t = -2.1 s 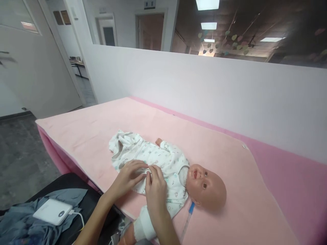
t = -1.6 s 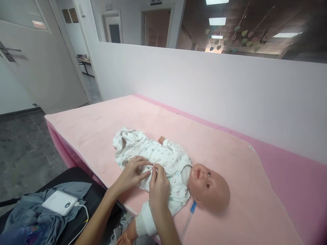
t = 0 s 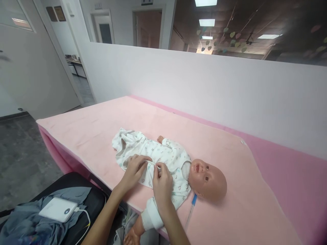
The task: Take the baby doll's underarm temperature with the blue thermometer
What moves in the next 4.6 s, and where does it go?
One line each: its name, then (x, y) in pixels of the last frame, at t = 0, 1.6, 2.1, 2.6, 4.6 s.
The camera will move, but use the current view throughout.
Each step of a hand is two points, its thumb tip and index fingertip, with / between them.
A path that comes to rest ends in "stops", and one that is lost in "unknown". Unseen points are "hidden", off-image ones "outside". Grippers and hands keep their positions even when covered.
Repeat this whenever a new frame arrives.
blue-tipped thermometer: (191, 211) (191, 211) (208, 211) (231, 212) (195, 208)

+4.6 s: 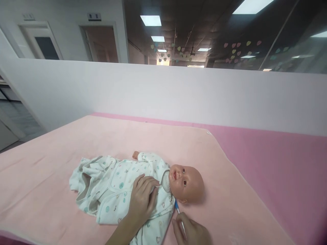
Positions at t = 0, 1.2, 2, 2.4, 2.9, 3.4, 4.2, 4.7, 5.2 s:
white patterned baby onesie: (129, 189) (131, 189) (124, 187) (121, 190) (126, 189) (130, 187) stops
left hand: (154, 187)/(160, 185) (152, 192)/(153, 193) (150, 188)/(150, 183) (151, 189)/(154, 184) (137, 194)/(142, 187) (137, 194)/(140, 193) (140, 196)/(144, 191) (138, 190)/(139, 191) (141, 194)/(141, 188)
right hand: (176, 219)/(177, 221) (153, 193)/(151, 180) (156, 189)/(154, 186) (157, 191)/(155, 187) (155, 195)/(152, 190) (148, 200)/(145, 196) (148, 197)/(147, 197) (148, 197)/(147, 197) (149, 197)/(146, 194)

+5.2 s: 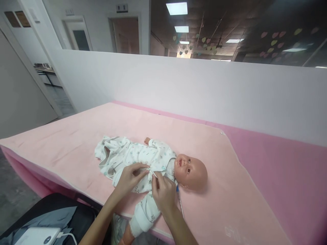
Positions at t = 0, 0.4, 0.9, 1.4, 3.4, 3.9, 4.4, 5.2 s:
blue-tipped thermometer: (180, 201) (180, 201) (180, 201) (180, 201) (180, 201) (181, 174) hidden hidden
left hand: (148, 172)/(149, 168) (145, 170)/(146, 167) (133, 170)/(134, 169) (135, 167)/(132, 167) (155, 162)/(159, 157) (159, 149)/(161, 152) (157, 161)/(157, 166) unknown
right hand: (155, 176)/(153, 173) (156, 176)/(154, 175) (157, 176)/(154, 176) (157, 176)/(154, 175) (182, 222)/(183, 214) (193, 195)/(189, 185) (171, 150)/(167, 150) unknown

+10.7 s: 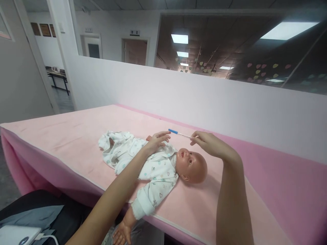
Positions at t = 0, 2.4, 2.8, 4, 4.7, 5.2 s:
blue-tipped thermometer: (180, 134) (181, 186) stops
right hand: (195, 138)/(193, 143) (182, 195)/(184, 208) (165, 159)/(167, 163) (167, 158)/(165, 158) stops

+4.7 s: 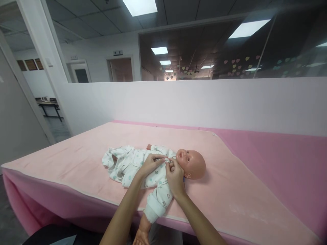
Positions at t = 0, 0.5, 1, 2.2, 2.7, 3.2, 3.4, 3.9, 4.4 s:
left hand: (166, 159)/(168, 157) (166, 158)/(168, 159) (166, 160)/(167, 158) (155, 163)/(158, 157) (155, 162)/(158, 158) (155, 161)/(158, 160) (155, 161)/(157, 159) (152, 162)/(155, 159) (152, 163)/(154, 161)
right hand: (168, 162)/(167, 160) (167, 162)/(166, 159) (169, 162)/(165, 162) (157, 162)/(154, 162) stops

